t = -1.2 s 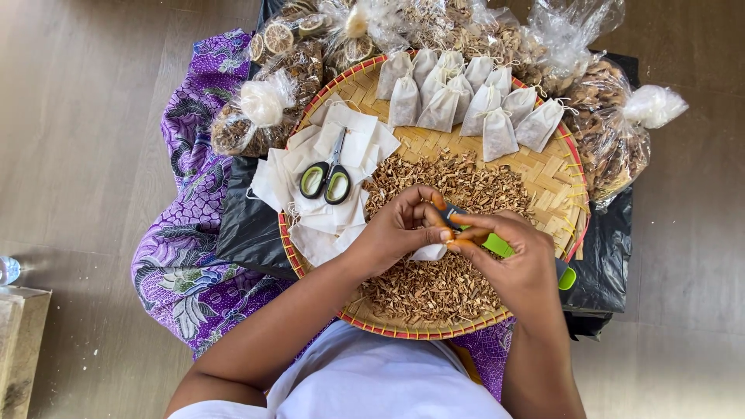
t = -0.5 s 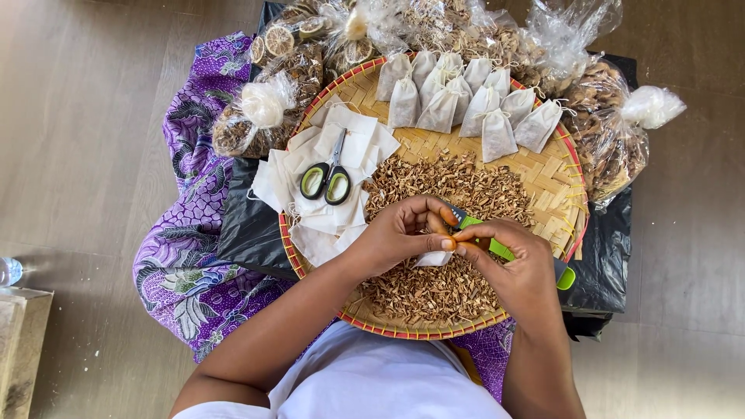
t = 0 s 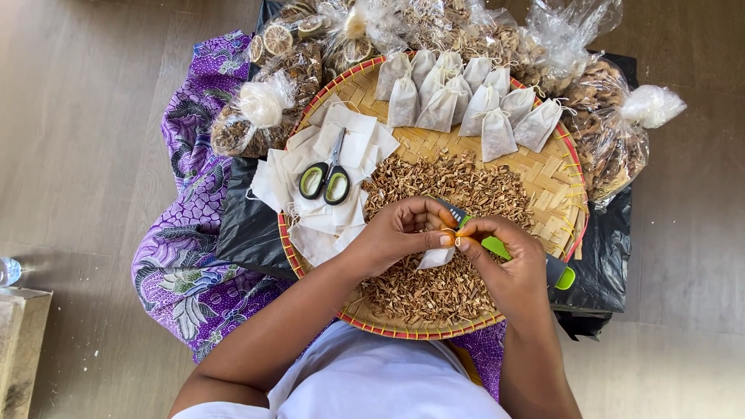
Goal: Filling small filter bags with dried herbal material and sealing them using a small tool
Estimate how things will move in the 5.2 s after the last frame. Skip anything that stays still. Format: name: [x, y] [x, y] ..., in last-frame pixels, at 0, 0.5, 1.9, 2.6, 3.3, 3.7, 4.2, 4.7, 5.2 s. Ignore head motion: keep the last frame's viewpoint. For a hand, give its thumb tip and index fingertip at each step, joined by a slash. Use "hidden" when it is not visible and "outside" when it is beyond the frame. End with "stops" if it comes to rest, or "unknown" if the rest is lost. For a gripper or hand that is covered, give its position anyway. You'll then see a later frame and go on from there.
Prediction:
filled white drawstring filter bag: [438, 254] [441, 251] [435, 247] [446, 247] [444, 251] [443, 250] [457, 225] [438, 229] [451, 210]
left hand: [452, 241]/[452, 223] [452, 231]/[453, 225] [446, 216]/[450, 211] [449, 228]/[455, 218] [443, 231]/[448, 219] [449, 227]/[452, 218] [440, 219]/[444, 215] [430, 203]/[433, 200] [447, 224]/[444, 205]
right hand: [465, 237]/[463, 233] [461, 234]/[463, 219] [462, 223]/[470, 206] [463, 231]/[484, 227] [462, 234]/[482, 220] [463, 237]/[483, 219] [475, 231]/[501, 216] [454, 235]/[460, 196] [462, 210]/[469, 189]

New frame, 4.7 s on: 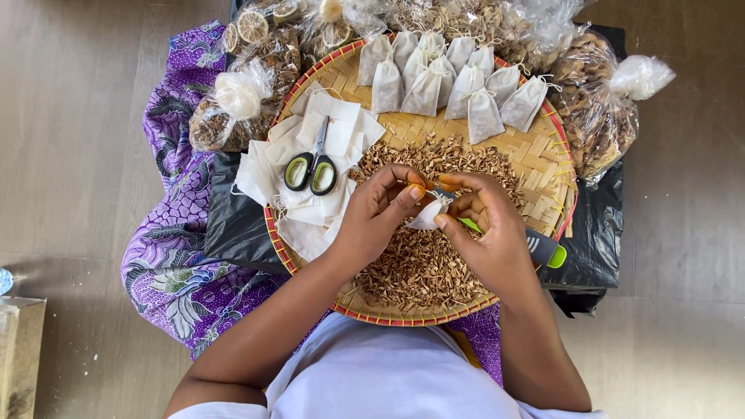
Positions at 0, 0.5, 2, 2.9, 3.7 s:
filled white drawstring filter bag: [426, 215] [438, 195] [352, 72] stops
empty white filter bag: hidden hidden [375, 222] [412, 205] [406, 203]
left hand: [416, 189]/[420, 186] [435, 209]/[431, 190] [361, 191]/[370, 183] [414, 209]/[407, 200] [402, 201]/[404, 194]
right hand: [442, 220]/[447, 181] [450, 194]/[456, 172] [393, 221]/[394, 214] [428, 210]/[434, 203] [431, 210]/[437, 187]

